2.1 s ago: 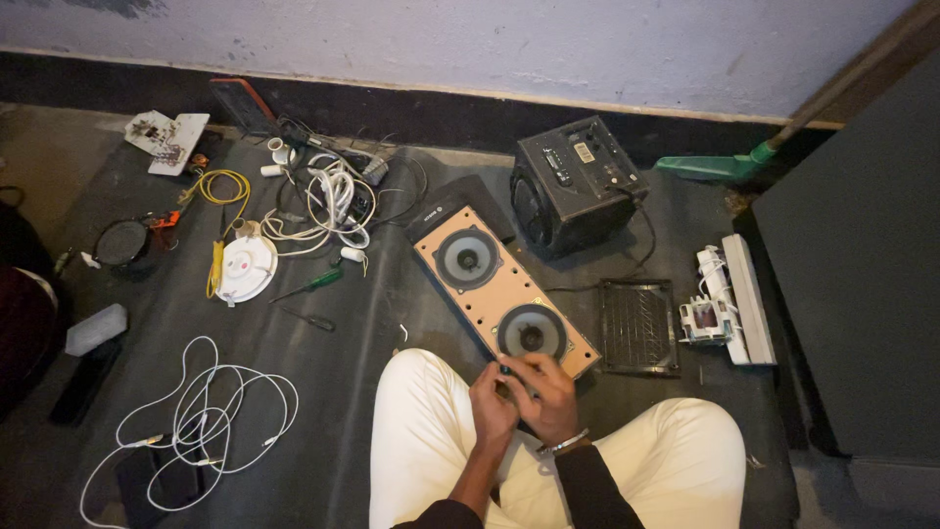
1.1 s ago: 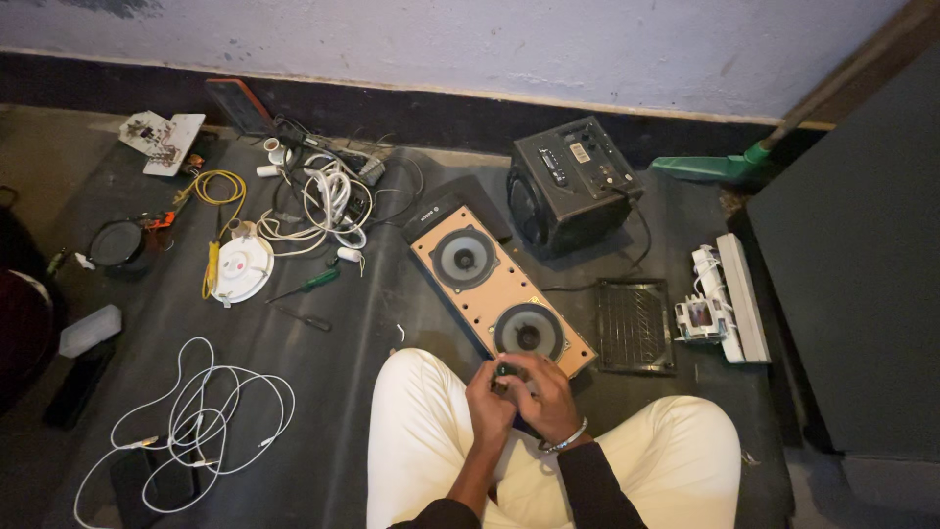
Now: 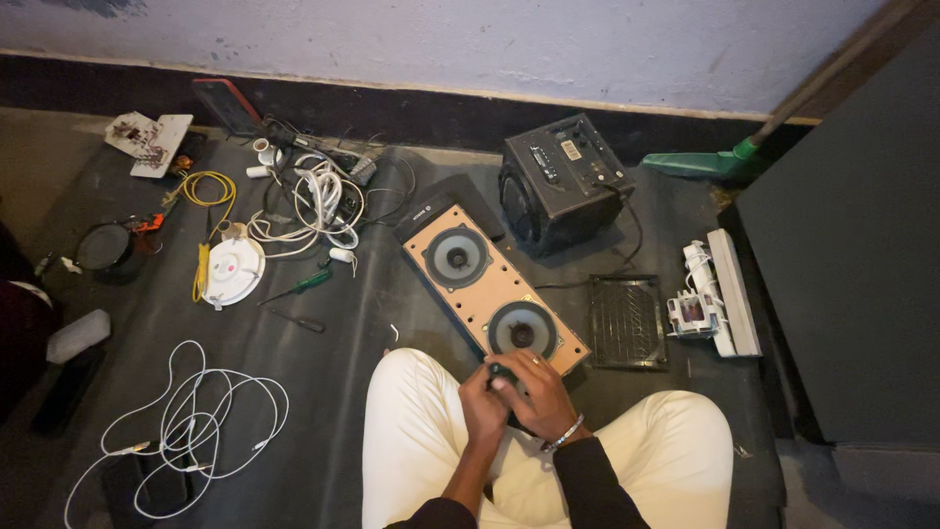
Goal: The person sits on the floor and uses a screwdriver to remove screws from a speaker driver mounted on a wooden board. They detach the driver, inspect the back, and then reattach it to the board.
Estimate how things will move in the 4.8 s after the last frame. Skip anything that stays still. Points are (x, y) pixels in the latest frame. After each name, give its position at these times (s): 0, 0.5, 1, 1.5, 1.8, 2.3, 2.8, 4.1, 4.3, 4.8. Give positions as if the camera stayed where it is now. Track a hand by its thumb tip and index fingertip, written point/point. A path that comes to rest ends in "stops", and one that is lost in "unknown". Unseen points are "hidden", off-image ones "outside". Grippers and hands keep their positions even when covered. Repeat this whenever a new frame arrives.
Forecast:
green-handled screwdriver: (498, 373) (544, 344) (548, 344) (562, 342) (561, 341) (528, 337) (514, 329) (499, 329) (497, 327) (497, 321)
left hand: (503, 377)/(505, 364) (529, 381)/(503, 366) (518, 369)/(510, 362) (490, 357)/(480, 354) (503, 359)/(489, 344) (507, 358)/(486, 331) (504, 359)/(482, 329) (502, 361)/(482, 328) (501, 362)/(482, 328) (499, 354)/(481, 327)
right hand: (500, 380)/(494, 361) (540, 343)/(552, 317) (547, 342)/(558, 318) (561, 339)/(572, 318) (559, 339)/(570, 321) (530, 341)/(533, 321) (516, 332)/(516, 317) (507, 335)/(500, 319) (509, 337)/(498, 315) (500, 326)/(496, 310)

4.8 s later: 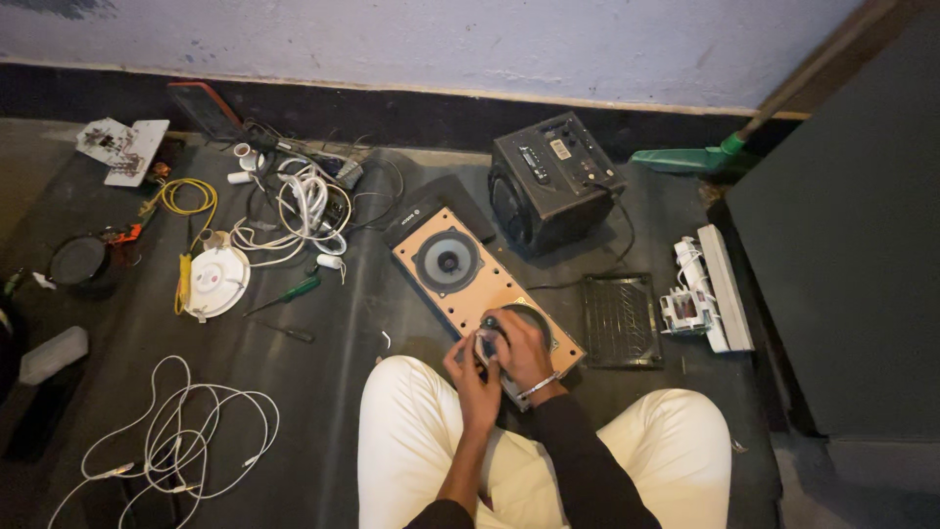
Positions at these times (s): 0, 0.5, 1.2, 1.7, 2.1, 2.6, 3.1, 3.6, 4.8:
left hand: (492, 359)/(473, 333) (483, 342)/(475, 329) (467, 339)/(474, 334) (476, 343)/(472, 331) (473, 354)/(471, 329) (472, 336)/(471, 325) stops
right hand: (493, 332)/(488, 316) (490, 330)/(483, 310) (463, 332)/(469, 323) (468, 330)/(467, 318) (479, 330)/(467, 320) (484, 333)/(466, 320) (472, 333)/(464, 318) (470, 329)/(468, 308) (478, 335)/(460, 320)

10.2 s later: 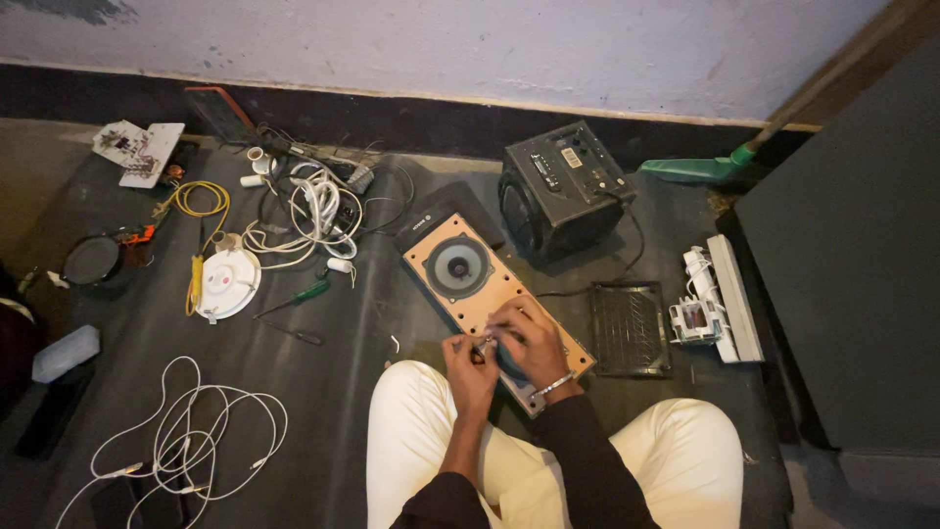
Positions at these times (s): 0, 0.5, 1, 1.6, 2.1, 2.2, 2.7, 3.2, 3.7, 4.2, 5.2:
green-handled screwdriver: (495, 332) (502, 330) (542, 337) (551, 346) (549, 338) (548, 338) (548, 339) (547, 339) (545, 335) (540, 337) (579, 331)
right hand: (491, 330)/(494, 319) (492, 329)/(493, 318) (560, 340)/(570, 328) (581, 338)/(587, 328) (588, 334)/(591, 330) (587, 335)/(591, 330) (584, 335)/(589, 332) (581, 336)/(585, 330) (574, 339)/(581, 329) (555, 349)/(565, 333) (579, 333)/(587, 324)

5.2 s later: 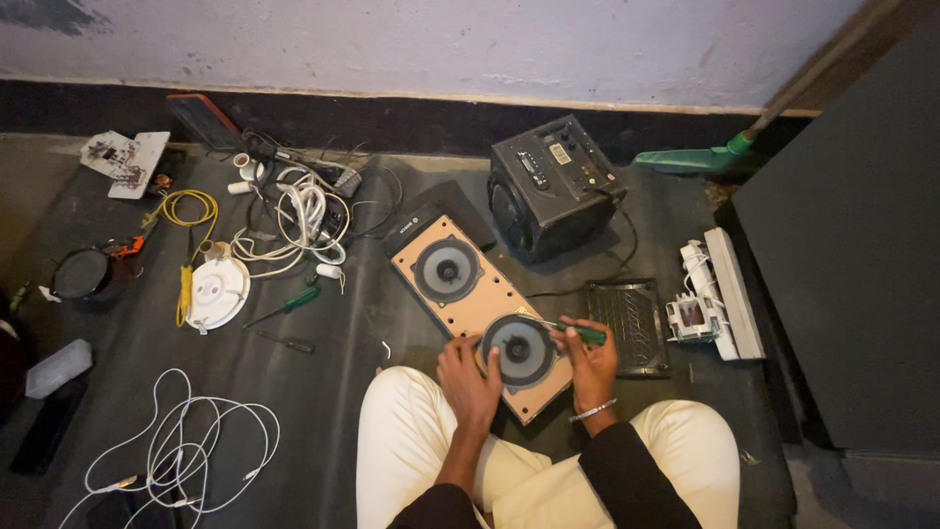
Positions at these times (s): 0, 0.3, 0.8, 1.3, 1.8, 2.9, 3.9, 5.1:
green-handled screwdriver: (570, 329) (568, 329) (571, 328) (564, 333) (561, 327) (539, 305) stops
left hand: (494, 349)/(477, 337) (518, 341)/(497, 319) (541, 329)/(509, 310) (539, 329)/(512, 308) (530, 326)/(517, 311) (514, 330)/(508, 311) stops
right hand: (570, 331)/(578, 322) (569, 332)/(576, 321) (572, 331)/(578, 320) (562, 336)/(565, 325) (559, 331)/(563, 318) (534, 310)/(530, 283) (536, 312)/(531, 293) (543, 312)/(536, 289)

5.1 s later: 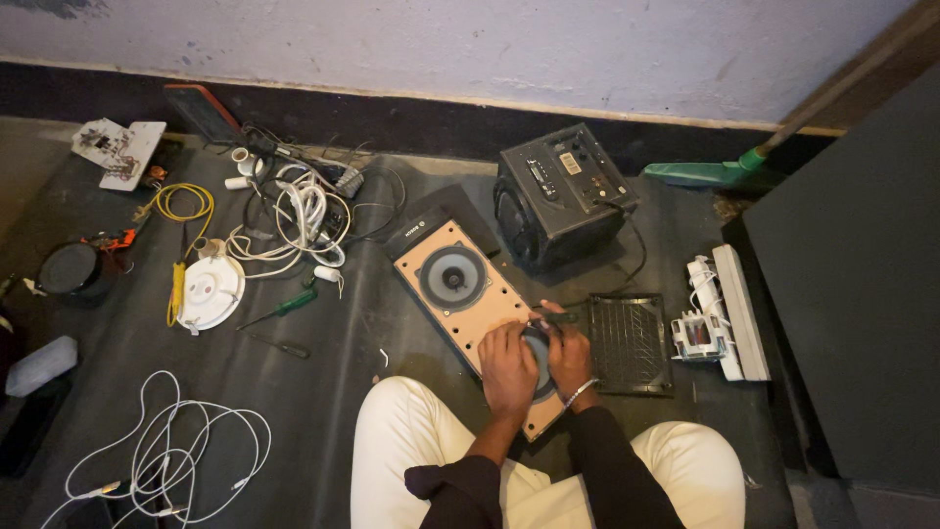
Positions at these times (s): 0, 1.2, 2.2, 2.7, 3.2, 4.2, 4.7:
green-handled screwdriver: (552, 319) (547, 320) (533, 317) (533, 320) (544, 312) (551, 315) (556, 311)
left hand: (524, 340)/(520, 323) (522, 340)/(518, 323) (522, 342)/(519, 324) (531, 337)/(520, 314) (530, 317)/(551, 294) (561, 324)/(559, 301) (550, 312)/(575, 295)
right hand: (552, 325)/(545, 301) (547, 326)/(541, 304) (547, 339)/(535, 317) (544, 334)/(535, 317) (551, 341)/(544, 315) stops

